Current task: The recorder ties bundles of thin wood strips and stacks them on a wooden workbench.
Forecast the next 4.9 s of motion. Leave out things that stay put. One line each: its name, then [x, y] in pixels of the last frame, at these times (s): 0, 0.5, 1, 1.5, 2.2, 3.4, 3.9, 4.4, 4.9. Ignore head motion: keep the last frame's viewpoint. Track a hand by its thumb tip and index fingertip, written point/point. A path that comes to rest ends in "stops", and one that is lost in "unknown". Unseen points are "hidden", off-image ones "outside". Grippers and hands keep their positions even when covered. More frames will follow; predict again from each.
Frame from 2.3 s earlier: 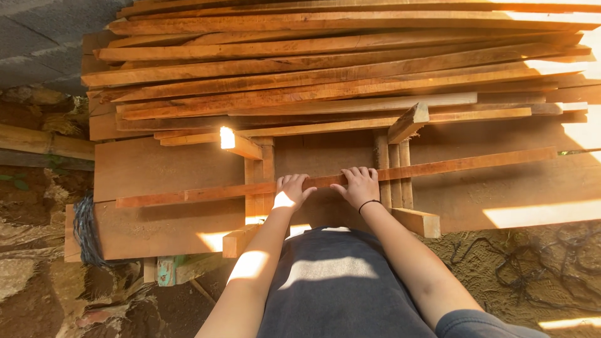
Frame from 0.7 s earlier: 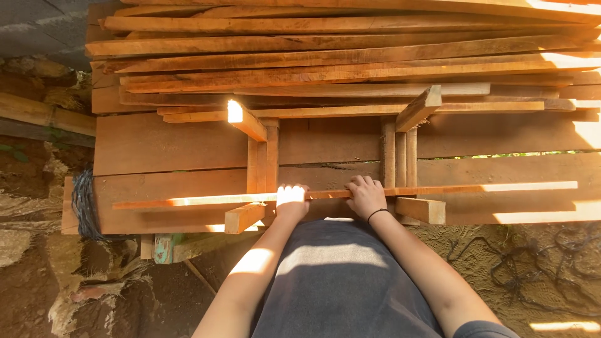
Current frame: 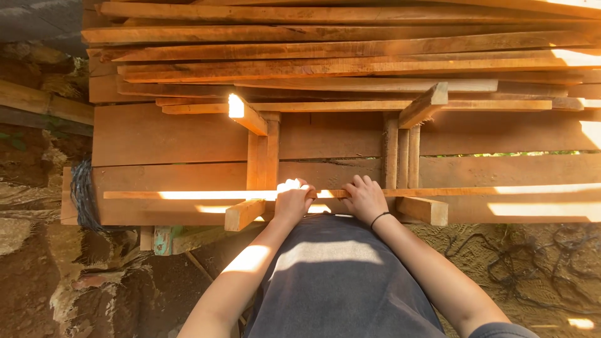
medium golden wood strip: [355, 106] [355, 106] [355, 106] [350, 106] [347, 50] [343, 136] [342, 136] [340, 143] [338, 154]
left hand: [312, 202]/[311, 193] [315, 200]/[310, 188] [317, 168]/[312, 166] [297, 126]/[297, 110] [295, 63]/[294, 39] [310, 146]/[310, 137] [316, 140]/[311, 133] [314, 152]/[309, 139] [307, 164]/[305, 154]
right hand: [345, 202]/[347, 190] [341, 203]/[342, 188] [334, 154]/[339, 152] [354, 118]/[358, 108] [377, 75]/[387, 45] [342, 147]/[343, 138] [338, 138]/[343, 133] [335, 150]/[343, 138] [343, 162]/[349, 150]

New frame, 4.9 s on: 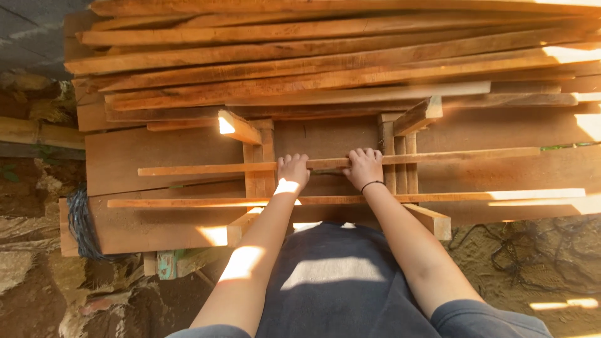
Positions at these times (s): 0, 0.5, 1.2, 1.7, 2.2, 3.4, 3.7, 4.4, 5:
medium golden wood strip: [338, 162] [338, 163] [338, 174] [339, 178] [339, 184] [338, 190] stops
long orange-brown wood strip: [347, 81] [347, 81] [347, 81] [347, 81] [347, 81] [347, 81] [347, 81] [333, 66] [343, 73]
left hand: [308, 173]/[305, 163] [317, 166]/[308, 159] [313, 183]/[306, 174] [317, 181]/[305, 175] [315, 199]/[309, 176] [316, 204]/[305, 187] [322, 143]/[314, 130] [272, 85]/[270, 77] [310, 81]/[296, 66]
right hand: [344, 170]/[349, 157] [338, 166]/[349, 154] [337, 182]/[349, 169] [337, 179]/[346, 170] [338, 196]/[346, 176] [338, 201]/[346, 184] [326, 128]/[337, 116] [361, 77]/[368, 64] [376, 74]/[377, 56]

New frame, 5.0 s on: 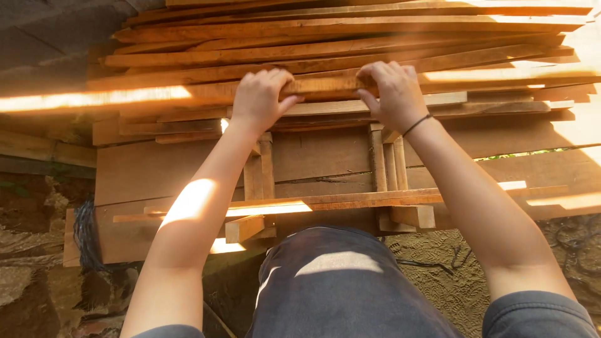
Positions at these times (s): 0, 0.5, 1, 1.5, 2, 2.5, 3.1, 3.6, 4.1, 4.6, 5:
long orange-brown wood strip: [327, 86] [327, 129] [327, 152] [328, 159] [334, 163] [335, 166] [332, 176] [333, 179] [336, 186] stops
left hand: [301, 96]/[289, 84] [295, 143]/[293, 127] [292, 161]/[293, 154] [294, 170]/[295, 162] [307, 166]/[298, 159] [307, 175]/[298, 162] [306, 177]/[296, 175] [305, 186]/[297, 175] [305, 183]/[297, 188] [306, 190]/[294, 183] [308, 197]/[300, 187]
right hand: [360, 89]/[360, 73] [345, 134]/[345, 118] [338, 155]/[340, 147] [333, 164]/[338, 157] [334, 163]/[343, 154] [333, 171]/[342, 158] [330, 177]/[343, 169] [332, 182]/[340, 169] [331, 178]/[339, 185] [331, 187]/[343, 178] [333, 197]/[338, 184]

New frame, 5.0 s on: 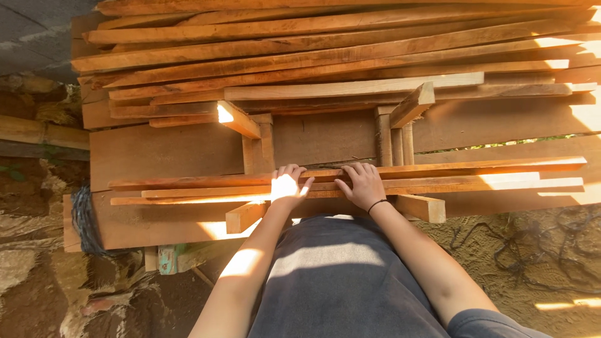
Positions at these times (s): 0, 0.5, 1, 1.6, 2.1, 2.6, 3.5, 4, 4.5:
short pale wood strip: [355, 87] [355, 87] [355, 87] [352, 76] [341, 52] [339, 96] [329, 128] [318, 139] [319, 140]
left hand: [313, 181]/[304, 171] [317, 199]/[303, 172] [311, 155]/[302, 156] [285, 102]/[282, 86] [311, 80]/[305, 49] [309, 115]/[297, 90] [302, 143]/[305, 132] [302, 153]/[303, 145] [311, 147]/[306, 141]
right hand: [338, 182]/[344, 168] [333, 196]/[343, 170] [338, 141]/[345, 137] [347, 96]/[348, 85] [339, 75]/[338, 50] [360, 105]/[369, 90] [341, 137]/[344, 125] [338, 152]/[343, 143] [330, 146]/[337, 139]

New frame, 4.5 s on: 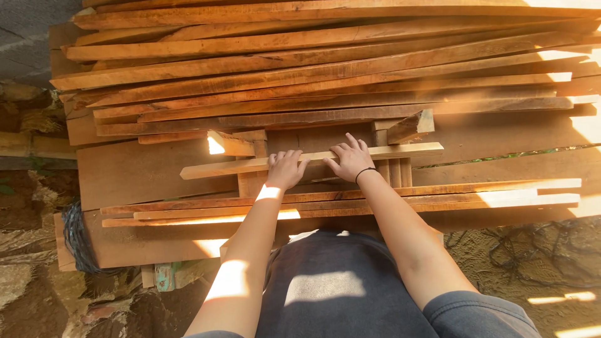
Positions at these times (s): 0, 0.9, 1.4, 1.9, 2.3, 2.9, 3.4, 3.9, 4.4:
long reddish-orange wood strip: [342, 212] [342, 212] [342, 212] [342, 212] [342, 212] [342, 212] [336, 211] [339, 176] [337, 174]
medium golden wood strip: [336, 205] [336, 205] [336, 205] [336, 205] [336, 205] [336, 205] [333, 204] [336, 169] [332, 167]
long orange-brown wood strip: [340, 195] [340, 195] [340, 195] [340, 195] [340, 195] [340, 195] [335, 195] [338, 160] [334, 159]
short pale wood strip: [315, 159] [313, 175] [314, 177] [314, 183] [318, 189] [314, 186] [314, 187] [316, 153] [314, 148]
left hand: [306, 161]/[301, 153] [309, 183]/[299, 173] [306, 177]/[299, 172] [300, 183]/[299, 177] [302, 199]/[299, 183] [297, 218]/[297, 181] [306, 216]/[296, 187] [307, 185]/[300, 155] [305, 114]/[292, 98]
right hand: [326, 160]/[333, 150] [332, 182]/[339, 168] [329, 175]/[336, 168] [333, 187]/[338, 173] [332, 200]/[339, 182] [340, 218]/[338, 179] [337, 217]/[335, 178] [341, 182]/[339, 143] [330, 109]/[345, 89]

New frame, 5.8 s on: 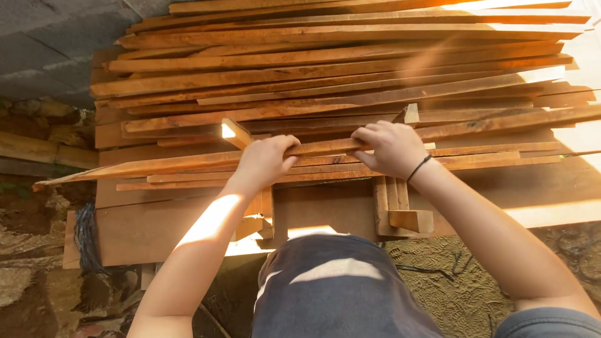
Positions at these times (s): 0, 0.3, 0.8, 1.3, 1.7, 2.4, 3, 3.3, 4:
long reddish-orange wood strip: [338, 176] [338, 176] [338, 176] [338, 176] [336, 190] [336, 208] [332, 205] stops
medium golden wood strip: [332, 169] [332, 169] [332, 169] [332, 169] [333, 183] [333, 202] [327, 198] [327, 198] hidden
long orange-brown wood strip: [336, 161] [336, 161] [336, 161] [336, 161] [333, 177] [334, 194] hidden hidden [334, 189]
short pale wood strip: [316, 153] [316, 153] hidden hidden hidden [316, 183] stops
long brown wood strip with pointed end: [327, 146] [322, 143] [329, 157] [325, 162] [328, 169] [329, 186] [329, 185] [327, 190] [331, 199]
left hand: [292, 161]/[295, 146] [291, 153]/[296, 140] [295, 163]/[296, 149] [297, 166]/[293, 161] [296, 179]/[293, 173] [297, 196]/[292, 186] [305, 193]/[296, 178] [304, 198]/[295, 183] [303, 206]/[299, 196]
right hand: [357, 154]/[360, 139] [349, 151]/[351, 136] [339, 161]/[341, 149] [336, 167]/[339, 160] [336, 174]/[339, 168] [339, 192]/[339, 183] [331, 192]/[337, 173] [331, 197]/[336, 179] [339, 208]/[340, 195]

